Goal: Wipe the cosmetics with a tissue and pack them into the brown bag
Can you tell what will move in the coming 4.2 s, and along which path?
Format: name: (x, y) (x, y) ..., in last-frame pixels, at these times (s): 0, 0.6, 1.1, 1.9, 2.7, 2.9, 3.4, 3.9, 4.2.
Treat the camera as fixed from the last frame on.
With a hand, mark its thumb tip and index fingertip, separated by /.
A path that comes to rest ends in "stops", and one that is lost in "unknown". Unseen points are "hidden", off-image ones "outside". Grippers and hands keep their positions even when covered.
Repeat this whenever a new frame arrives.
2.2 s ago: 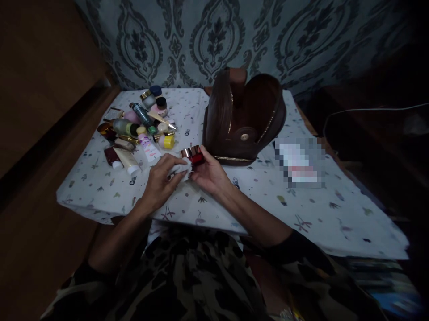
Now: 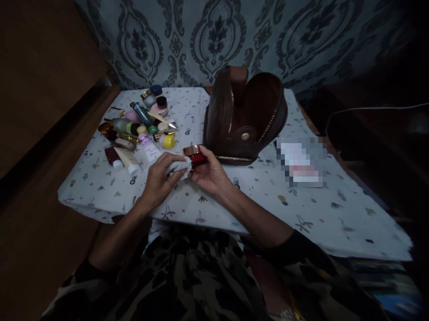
white tissue: (180, 168) (180, 165) (172, 158) (177, 164) (181, 168) (175, 160) (179, 168) (175, 158) (181, 169)
left hand: (184, 168)/(185, 162) (184, 166)/(184, 160) (178, 158)/(177, 152) (181, 164)/(181, 157) (185, 167)/(185, 161) (180, 158)/(178, 153) (184, 167)/(184, 161) (179, 157)/(178, 151) (185, 167)/(182, 161)

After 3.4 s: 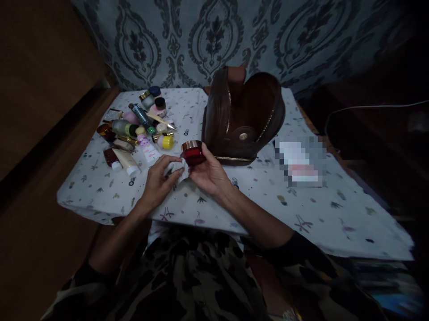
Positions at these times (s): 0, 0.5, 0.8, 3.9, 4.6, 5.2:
red cream jar with metallic lid: (193, 152) (191, 156) (193, 154) (214, 148) (185, 154) (193, 160)
white tissue: (178, 169) (173, 159) (179, 170) (179, 164) (174, 170) (175, 169)
left hand: (182, 168)/(182, 162) (177, 158)/(177, 152) (183, 168)/(180, 162) (184, 161)/(179, 157) (177, 168)/(178, 162) (180, 166)/(179, 162)
right hand: (199, 142)/(192, 146) (197, 143)/(189, 148) (195, 143)/(192, 145) (219, 147)/(204, 150) (192, 150)/(184, 151) (196, 151)/(190, 152)

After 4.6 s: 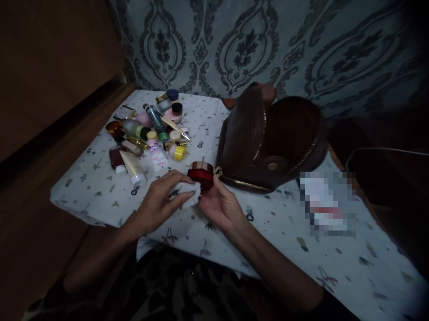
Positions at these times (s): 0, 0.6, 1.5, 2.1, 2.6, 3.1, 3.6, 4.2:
red cream jar with metallic lid: (201, 175) (209, 182) (208, 182) (203, 185) (202, 187) (203, 179) (201, 188) (202, 185)
white tissue: (188, 193) (189, 191) (184, 190) (181, 183) (180, 183) (186, 187) (185, 182) (201, 210)
left hand: (192, 193)/(194, 185) (194, 189)/(193, 183) (190, 186)/(187, 182) (188, 176)/(184, 171) (188, 176)/(188, 173) (187, 184)/(187, 172) (187, 181)/(188, 176) (197, 208)/(205, 200)
right hand: (211, 172)/(200, 170) (214, 173)/(205, 171) (217, 172)/(207, 171) (212, 176)/(201, 173) (213, 172)/(200, 175) (216, 173)/(206, 172) (207, 187)/(204, 173) (200, 197)/(204, 176)

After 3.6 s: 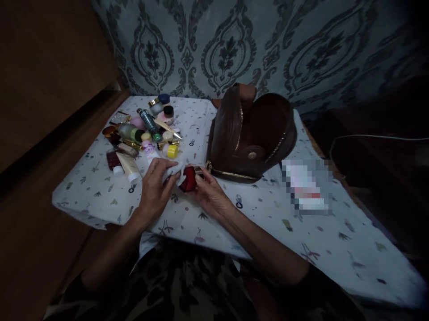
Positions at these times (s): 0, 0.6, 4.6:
white tissue: (176, 174) (189, 196) (195, 189)
left hand: (177, 173)/(178, 169) (185, 194)/(191, 186) (196, 186)/(198, 184)
right hand: (195, 176)/(193, 166) (189, 186)/(193, 169) unknown

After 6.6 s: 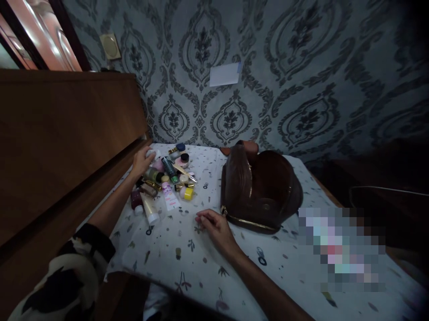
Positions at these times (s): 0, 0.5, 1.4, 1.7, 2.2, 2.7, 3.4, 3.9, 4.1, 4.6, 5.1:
white tissue: (150, 154) (160, 150) (175, 144) (193, 201) (199, 219) (193, 216) (199, 224) (196, 226) (197, 229) (192, 217) (188, 226)
frosted jar with gold lid: (174, 153) (175, 152) (176, 150) (203, 204) (205, 223) (202, 221) (204, 220) (201, 226) (202, 230) (198, 225) (199, 227)
left hand: (154, 153)/(154, 151) (174, 146)/(172, 143) (180, 147)/(174, 140) (198, 203)/(201, 187) (203, 213)/(204, 211) (195, 206)/(199, 200) (196, 222)/(198, 216) (195, 220)/(201, 210) (197, 222)/(199, 210) (194, 206)/(190, 216) (189, 224)/(187, 218)
right hand: (199, 216)/(196, 216) (199, 215)/(197, 217) (200, 216)/(198, 213) (197, 221)/(207, 196) (189, 236)/(198, 201) (190, 233)/(195, 209) (192, 231)/(195, 208) (191, 234)/(193, 216) (192, 233)/(193, 216) (187, 238)/(192, 214) (192, 236)/(192, 212)

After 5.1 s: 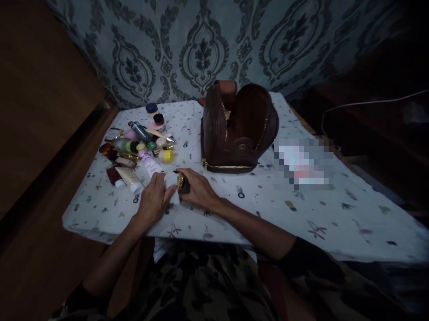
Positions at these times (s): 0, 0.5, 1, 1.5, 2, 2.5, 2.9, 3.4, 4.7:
white tissue: (172, 185) (170, 184) (168, 187) (176, 182) (171, 171) (161, 182) (171, 184) (173, 178) hidden
frosted jar with gold lid: (183, 184) (182, 182) (178, 181) (181, 184) (175, 188) (175, 184) (181, 180) (183, 184) (182, 177)
left hand: (172, 183)/(169, 179) (178, 187)/(164, 185) (173, 189)/(162, 191) (183, 187)/(180, 172) (173, 170)/(171, 173) (165, 165)/(172, 175) (179, 187)/(169, 167) (179, 176)/(176, 165) (178, 145)/(193, 161)
right hand: (177, 193)/(173, 172) (178, 193)/(173, 170) (174, 194)/(173, 171) (176, 195)/(174, 174) (170, 202)/(168, 180) (171, 198)/(169, 174) (176, 192)/(176, 174) (177, 192)/(176, 175) (189, 173)/(180, 174)

